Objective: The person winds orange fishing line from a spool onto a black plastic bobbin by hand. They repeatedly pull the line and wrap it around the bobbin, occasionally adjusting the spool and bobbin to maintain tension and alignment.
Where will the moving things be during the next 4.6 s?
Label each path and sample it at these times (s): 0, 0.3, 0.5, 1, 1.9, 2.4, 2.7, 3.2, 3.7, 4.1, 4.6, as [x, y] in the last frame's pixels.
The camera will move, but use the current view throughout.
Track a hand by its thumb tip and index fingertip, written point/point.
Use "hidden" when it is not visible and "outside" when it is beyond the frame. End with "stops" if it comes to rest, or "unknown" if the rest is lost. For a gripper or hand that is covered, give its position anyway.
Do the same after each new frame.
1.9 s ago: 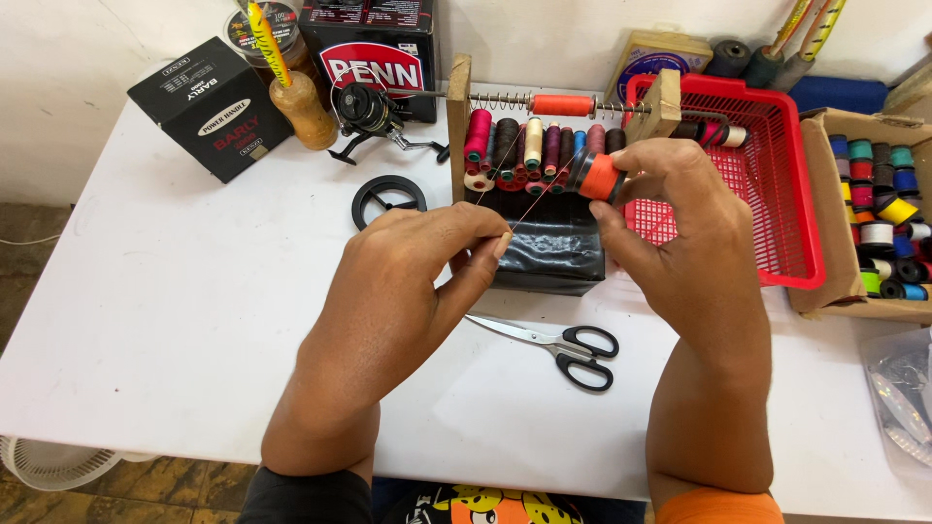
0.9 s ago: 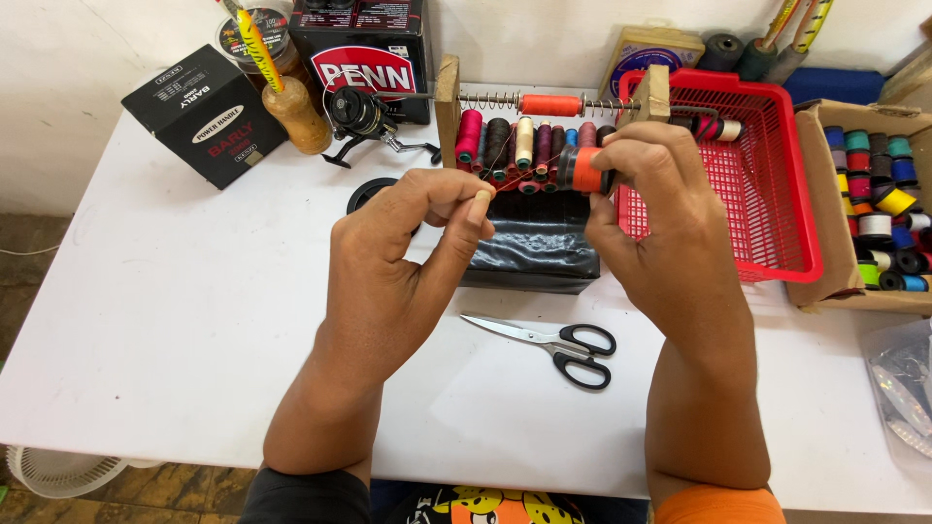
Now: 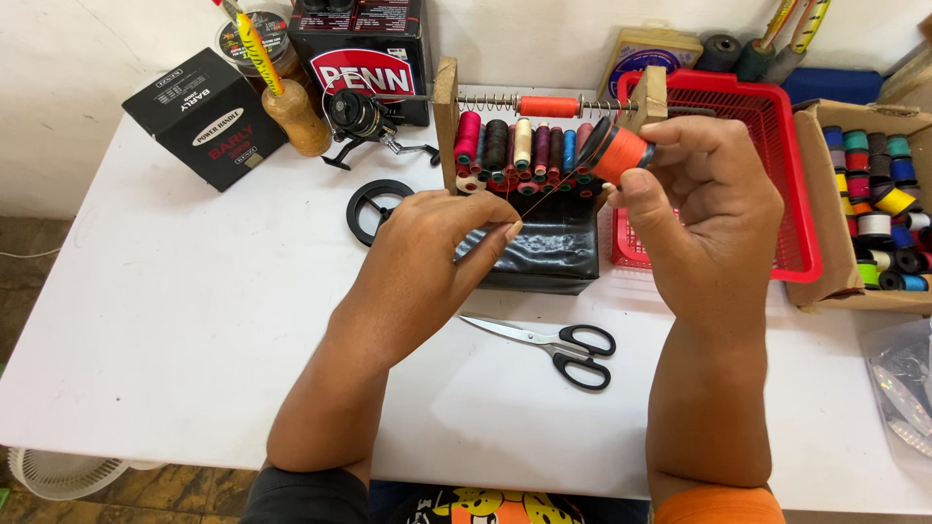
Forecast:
black plastic bobbin with orange line: [616, 153] [589, 172] [575, 182] [551, 208] [549, 237] [563, 192] [583, 168] [609, 143] [617, 143] [605, 160] [596, 170]
left hand: [511, 227]/[512, 236] [513, 214]/[515, 222] [515, 213]/[517, 214] [505, 198]/[508, 197] [450, 157]/[460, 158] [460, 206]/[471, 202] [461, 212]/[471, 216] [482, 226]/[480, 243] [497, 239]/[495, 248] [500, 229]/[502, 236] [503, 223]/[503, 231]
right hand: [633, 171]/[651, 141] [613, 185]/[618, 158] [597, 195]/[604, 163] [573, 225]/[574, 185] [564, 261]/[561, 232] [579, 216]/[579, 189] [595, 196]/[600, 161] [609, 177]/[639, 140] [618, 174]/[661, 137] [615, 182]/[645, 151] [609, 189]/[635, 159]

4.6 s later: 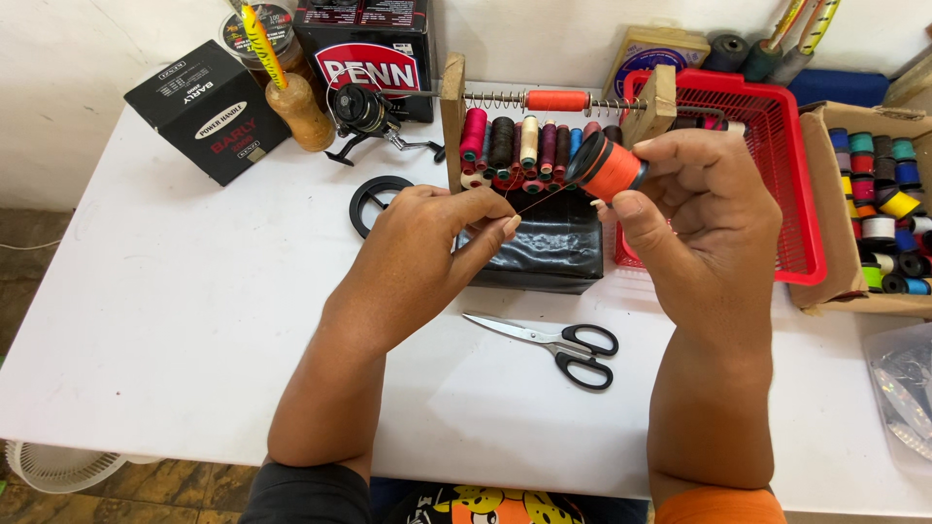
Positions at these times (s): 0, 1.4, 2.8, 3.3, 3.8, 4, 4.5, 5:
black plastic bobbin with orange line: [607, 169] [540, 231] [582, 174] [600, 163] [611, 156] [610, 157] [619, 154] [633, 163]
left hand: [512, 221]/[511, 229] [492, 182]/[494, 193] [490, 221]/[498, 231] [493, 221]/[498, 231] [506, 218]/[509, 232] [507, 218]/[508, 228] [509, 214]/[513, 225] [521, 224]/[521, 236]
right hand: [620, 188]/[647, 158] [556, 255]/[554, 222] [584, 204]/[610, 170] [595, 190]/[627, 164] [611, 185]/[653, 150] [613, 186]/[650, 152] [624, 179]/[654, 151] [642, 189]/[672, 157]

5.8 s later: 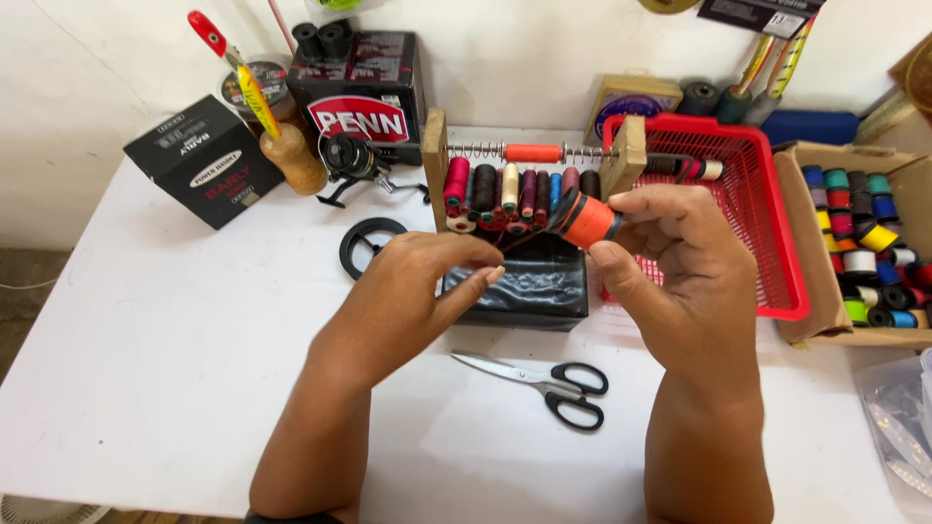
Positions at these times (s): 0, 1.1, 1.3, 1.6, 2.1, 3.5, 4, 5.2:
black plastic bobbin with orange line: [585, 220] [562, 222] [564, 223] [566, 216] [560, 212] [573, 199] [568, 211] [526, 293]
left hand: [499, 273]/[501, 270] [499, 243]/[539, 246] [513, 243]/[532, 250] [506, 236]/[523, 240] [513, 244]/[532, 238] [518, 245]/[538, 237] [525, 247]/[543, 234] [482, 204]/[501, 201]
right hand: [596, 247]/[619, 211] [567, 248]/[591, 212] [572, 246]/[595, 210] [573, 238]/[598, 208] [571, 239]/[586, 201] [571, 228]/[599, 192] [574, 237]/[599, 198] [542, 324]/[537, 273]

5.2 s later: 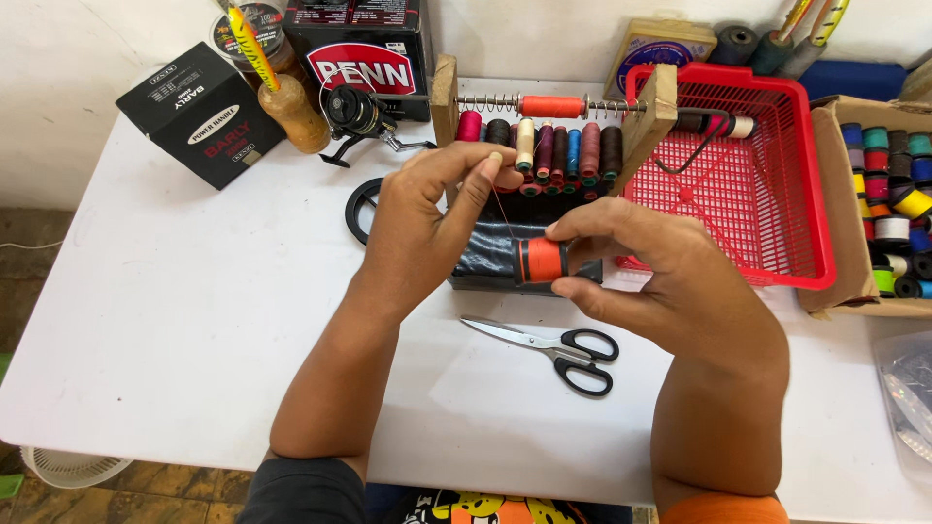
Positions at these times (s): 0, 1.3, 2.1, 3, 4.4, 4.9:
black plastic bobbin with orange line: [542, 259] [585, 190] [599, 180] [610, 181] [534, 305] [560, 220]
left hand: [496, 162]/[517, 158] [503, 242]/[506, 244] [506, 261]/[506, 264] [521, 227]/[518, 225] [471, 157]/[483, 155] [429, 188]/[437, 177]
right hand: [558, 291]/[554, 237] [588, 219]/[607, 184] [593, 212]/[619, 172] [614, 207]/[643, 166] [556, 331]/[545, 283] [585, 249]/[577, 218]

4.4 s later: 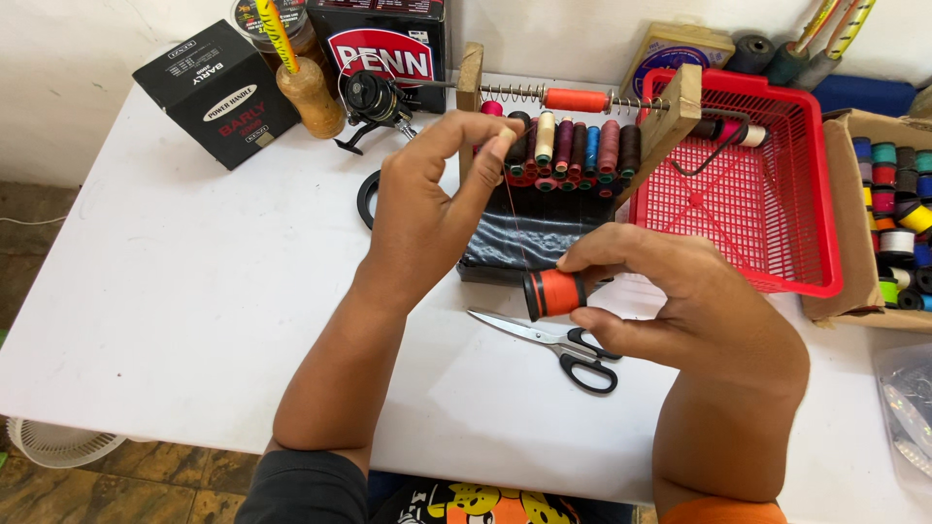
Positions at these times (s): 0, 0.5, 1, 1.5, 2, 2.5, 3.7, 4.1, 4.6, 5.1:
black plastic bobbin with orange line: [555, 293] [584, 211] [595, 197] [629, 174] [678, 141] [693, 136] [602, 201] [570, 283] [572, 252] [590, 204]
left hand: [504, 139]/[515, 139] [467, 164]/[475, 155] [492, 210]/[501, 212] [512, 232]/[514, 238] [533, 233]/[529, 243] [541, 223]/[535, 230] [535, 199]/[528, 205] [526, 176]/[519, 189] [473, 147]/[485, 140] [486, 174]/[500, 176]
right hand: [576, 319]/[567, 271] [606, 241]/[601, 208] [608, 229]/[613, 196] [632, 206]/[648, 167] [666, 171]/[717, 140] [696, 157]/[733, 131] [626, 221]/[628, 185] [598, 305]/[590, 257] [589, 282]/[587, 241] [609, 233]/[613, 204]

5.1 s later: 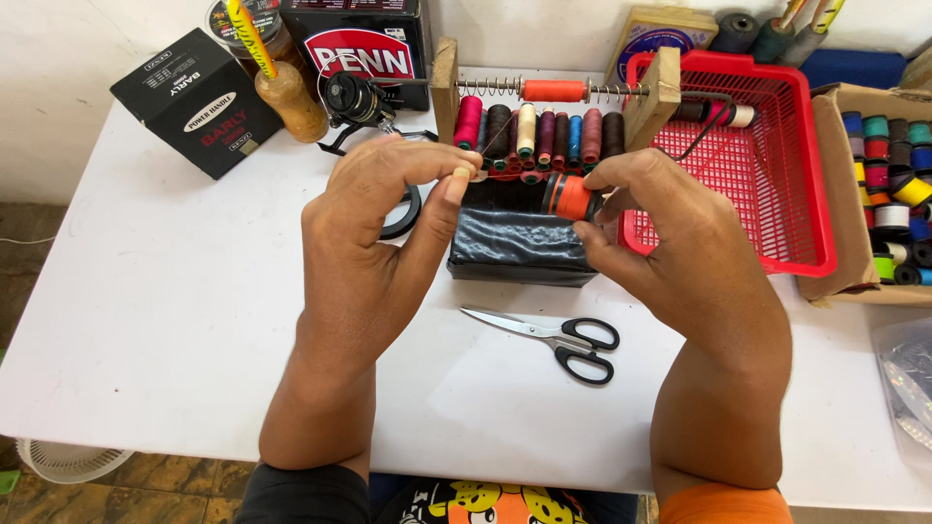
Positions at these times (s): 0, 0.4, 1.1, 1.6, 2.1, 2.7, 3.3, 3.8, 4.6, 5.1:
black plastic bobbin with orange line: [571, 196] [593, 175] [635, 143] [645, 133] [646, 132] [655, 129] [658, 129] [657, 135] [588, 197] [559, 234]
left hand: [454, 174]/[469, 175] [470, 201]/[473, 206] [495, 227]/[496, 227] [509, 240]/[505, 242] [509, 240]/[505, 244] [508, 236]/[505, 240] [508, 226]/[505, 230] [521, 229]/[518, 234] [521, 213]/[514, 218] [508, 190]/[506, 195]
right hand: [592, 225]/[593, 195] [601, 203]/[614, 168] [639, 177]/[671, 141] [646, 168]/[689, 129] [647, 165]/[689, 124] [657, 158]/[697, 121] [663, 154]/[699, 122] [663, 155]/[704, 128] [610, 223]/[625, 178] [588, 253]/[587, 206]

